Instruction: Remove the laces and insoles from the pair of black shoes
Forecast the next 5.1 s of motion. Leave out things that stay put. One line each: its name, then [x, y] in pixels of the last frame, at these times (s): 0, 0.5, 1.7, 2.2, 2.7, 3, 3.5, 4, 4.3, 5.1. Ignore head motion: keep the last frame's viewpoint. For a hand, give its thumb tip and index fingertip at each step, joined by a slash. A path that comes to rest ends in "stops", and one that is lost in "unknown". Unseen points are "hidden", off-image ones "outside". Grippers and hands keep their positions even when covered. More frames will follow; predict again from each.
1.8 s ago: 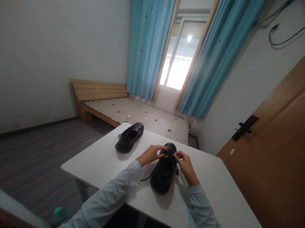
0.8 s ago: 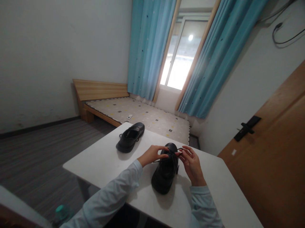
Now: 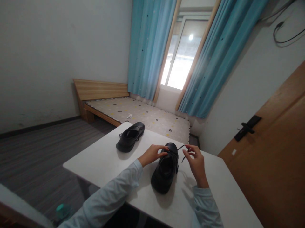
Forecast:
black shoelace: [182, 147] [172, 154] [171, 153] [170, 152] [168, 152] [165, 148] [165, 146] [169, 150] [170, 154] [174, 155]
left hand: [168, 154]/[170, 150] [168, 152]/[167, 152] [170, 153]/[168, 150] [169, 147]/[168, 146] [164, 151]/[165, 150] [160, 143]/[159, 142] [162, 140]/[161, 140] [164, 145]/[163, 144] [166, 150]/[164, 155] [167, 155]/[171, 147]
right hand: [184, 150]/[185, 146] [170, 159]/[174, 149] [171, 158]/[175, 150] [170, 158]/[176, 150] [171, 158]/[175, 150] [171, 158]/[176, 150] [172, 157]/[176, 150] [178, 154]/[177, 152] stops

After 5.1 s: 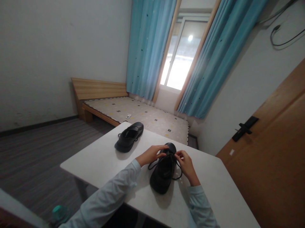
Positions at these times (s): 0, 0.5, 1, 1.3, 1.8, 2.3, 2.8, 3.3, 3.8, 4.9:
black shoelace: [173, 156] [174, 156] [176, 157] [178, 152] [180, 149] [183, 149] [191, 149] [183, 155] [178, 165] [169, 154]
right hand: [176, 154]/[175, 155] [176, 151]/[176, 154] [176, 152]/[178, 150] [182, 151]/[184, 149] [185, 150]/[187, 147] [192, 150]/[192, 146] [211, 150]/[211, 148] [186, 151]/[185, 149] [174, 156]/[176, 148] [170, 161]/[173, 150]

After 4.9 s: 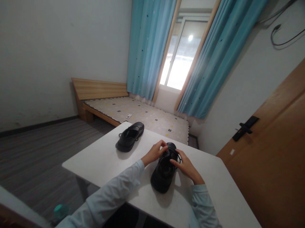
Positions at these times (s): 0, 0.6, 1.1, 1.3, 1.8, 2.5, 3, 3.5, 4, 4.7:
black shoelace: [170, 153] [167, 150] [166, 150] [166, 149] [163, 148] [163, 143] [162, 141] [162, 140] [166, 149] [172, 153]
left hand: [168, 147]/[167, 147] [167, 147]/[166, 143] [163, 149]/[165, 148] [163, 150]/[165, 149] [162, 149]/[163, 148] [159, 136]/[158, 140] [158, 136]/[158, 138] [158, 136]/[157, 136] [168, 149]/[169, 146] [172, 156]/[173, 152]
right hand: [171, 160]/[174, 149] [171, 160]/[174, 149] [171, 159]/[174, 149] [171, 159]/[174, 149] [172, 160]/[174, 149] [172, 160]/[174, 150] [172, 160]/[174, 149] [172, 159]/[174, 149] [170, 156]/[173, 143] [172, 153]/[170, 152]

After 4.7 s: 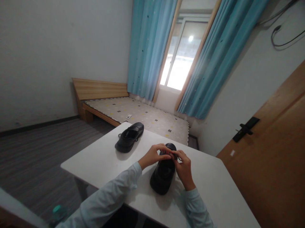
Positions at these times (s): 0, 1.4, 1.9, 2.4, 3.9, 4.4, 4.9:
black shoelace: [172, 154] [179, 161] [166, 148] [165, 144] [157, 145] [155, 139] [154, 137]
left hand: [171, 158]/[172, 153] [164, 148]/[165, 148] [164, 147]/[164, 148] [163, 143]/[162, 145] [150, 144]/[151, 145] [147, 136]/[147, 136] [141, 129]/[140, 130]
right hand: [172, 155]/[170, 153] [186, 153]/[186, 150] [168, 156]/[173, 147] stops

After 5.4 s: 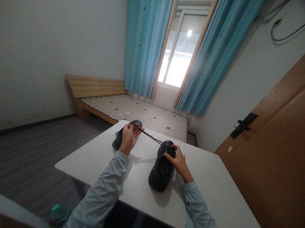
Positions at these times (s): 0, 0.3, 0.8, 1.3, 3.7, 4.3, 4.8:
black shoelace: [148, 135] [144, 138] [144, 132] [143, 127] [139, 147] stops
left hand: [133, 124]/[133, 124] [133, 120]/[132, 122] [139, 112]/[139, 112] [140, 96]/[141, 96] unknown

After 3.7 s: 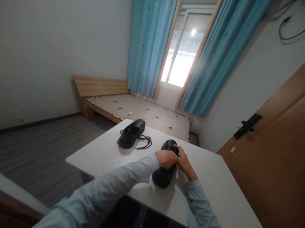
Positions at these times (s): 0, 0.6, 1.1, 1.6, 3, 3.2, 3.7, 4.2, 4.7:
dark gray insole: hidden hidden hidden hidden [164, 168] [161, 174] [157, 172] [154, 161] [151, 141]

